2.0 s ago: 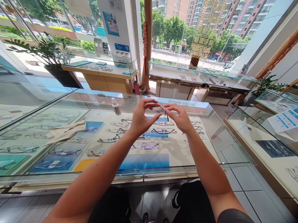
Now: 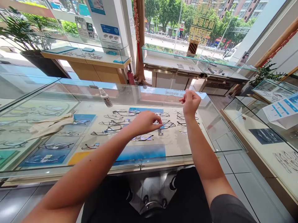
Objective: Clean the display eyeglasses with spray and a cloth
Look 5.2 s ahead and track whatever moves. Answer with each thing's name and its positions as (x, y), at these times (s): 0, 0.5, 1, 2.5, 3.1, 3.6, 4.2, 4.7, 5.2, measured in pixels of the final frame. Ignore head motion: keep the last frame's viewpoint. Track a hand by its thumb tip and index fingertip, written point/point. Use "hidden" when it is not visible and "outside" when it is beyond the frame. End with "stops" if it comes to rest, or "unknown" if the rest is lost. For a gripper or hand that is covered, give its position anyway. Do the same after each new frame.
thin dark-framed eyeglasses: (183, 97) (179, 98) (177, 98) (151, 95) (154, 98) (153, 96) (157, 99) (160, 101) (152, 95)
left hand: (160, 125)/(160, 127) (160, 125)/(159, 127) (158, 128)/(158, 130) (150, 96)/(150, 97) (154, 99)/(153, 99) (153, 99)/(151, 101) (157, 103)/(154, 103) (159, 104)/(156, 106) (151, 96)/(149, 98)
right hand: (187, 87)/(186, 101) (185, 88)/(184, 101) (183, 89)/(183, 102) (155, 104)/(155, 105) (158, 102)/(159, 104) (176, 93)/(176, 89) (160, 101)/(163, 96) (160, 102)/(164, 95) (167, 101)/(170, 90)

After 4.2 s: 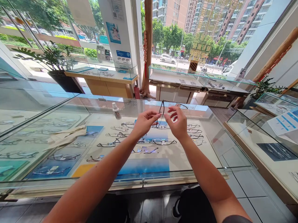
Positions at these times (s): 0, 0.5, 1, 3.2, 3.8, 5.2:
thin dark-framed eyeglasses: (162, 113) (165, 114) (158, 109) (171, 109) (166, 112) (171, 109)
small spray bottle: (116, 111) (116, 111) (116, 111) hidden (140, 112) (140, 111)
left hand: (163, 116)/(160, 116) (165, 117)/(162, 119) (157, 110)/(155, 112) unknown
right hand: (165, 114)/(168, 109) (165, 115)/(169, 109) (172, 114)/(174, 104) (168, 115)/(164, 112) (164, 117)/(160, 117) (171, 113)/(166, 112)

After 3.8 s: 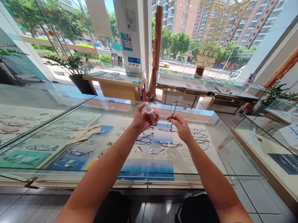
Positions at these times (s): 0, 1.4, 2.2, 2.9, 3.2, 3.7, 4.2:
thin dark-framed eyeglasses: (173, 115) (178, 112) stops
small spray bottle: (150, 114) (150, 113) (121, 110) stops
beige cleaning cloth: (85, 133) (85, 133) (85, 133) (85, 133) (85, 133) (85, 133) (91, 132)
left hand: (144, 99)/(153, 115) (152, 105)/(153, 112) (127, 112)/(124, 112) (129, 109)/(118, 105) (113, 107)/(110, 100) (97, 132)/(95, 128) (99, 125)/(97, 127)
right hand: (171, 120)/(167, 120) (177, 116)/(173, 115) (177, 116)/(173, 115) stops

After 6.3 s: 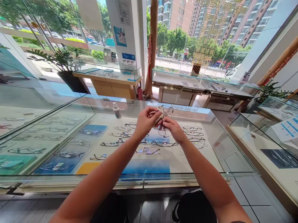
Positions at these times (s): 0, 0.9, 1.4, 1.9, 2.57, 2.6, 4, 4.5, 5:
left hand: (162, 111)/(158, 112) (161, 110)/(160, 115) (164, 114)/(164, 116) (162, 111)/(161, 116) (164, 117)/(162, 111) (164, 117)/(162, 111) (163, 117)/(163, 113) (160, 111)/(162, 116) (161, 111)/(161, 117)

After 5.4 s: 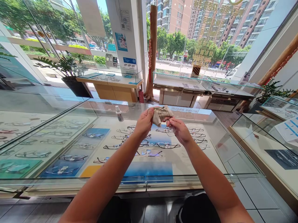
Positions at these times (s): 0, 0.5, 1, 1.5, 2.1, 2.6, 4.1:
thin dark-framed eyeglasses: (168, 121) (176, 114) (172, 114) (171, 116) (172, 115) (172, 115) (172, 118)
beige cleaning cloth: (161, 115) (163, 120) (167, 128) (167, 130) (167, 127) (168, 127) (172, 129)
left hand: (155, 107)/(159, 108) (159, 110)/(162, 114) (167, 118)/(170, 127) (170, 122)/(172, 128) (172, 122)/(172, 127) (173, 123)/(173, 119) (172, 125)/(173, 127)
right hand: (169, 121)/(167, 126) (177, 115)/(174, 119) (174, 116)/(171, 120) (172, 118)/(169, 121) (173, 117)/(169, 119) (172, 117)/(169, 118) (173, 117)/(171, 118)

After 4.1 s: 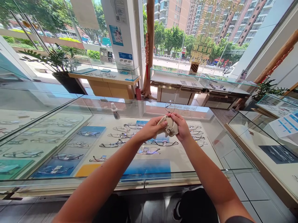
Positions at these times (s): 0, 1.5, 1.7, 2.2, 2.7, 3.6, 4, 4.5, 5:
thin dark-framed eyeglasses: (170, 116) (170, 115) (170, 115) (168, 114) (171, 115) (175, 109) (173, 110) (166, 118) (161, 111)
beige cleaning cloth: (169, 126) (164, 127) (168, 126) (164, 127) (162, 120) (86, 134) (71, 147) stops
left hand: (170, 123)/(171, 124) (168, 117)/(170, 117) (168, 119)/(172, 120) (168, 116)/(171, 117) (158, 108)/(159, 116) (94, 130)/(90, 134) (125, 114)/(122, 108) (164, 121)/(162, 106) (159, 115)/(146, 104)
right hand: (171, 114)/(169, 116) (169, 117)/(170, 117) (171, 116)/(171, 115) (169, 117)/(169, 116) (175, 112)/(175, 112) (177, 112)/(177, 113) (175, 115)/(174, 116) (169, 119)/(169, 123) (168, 121)/(174, 110)

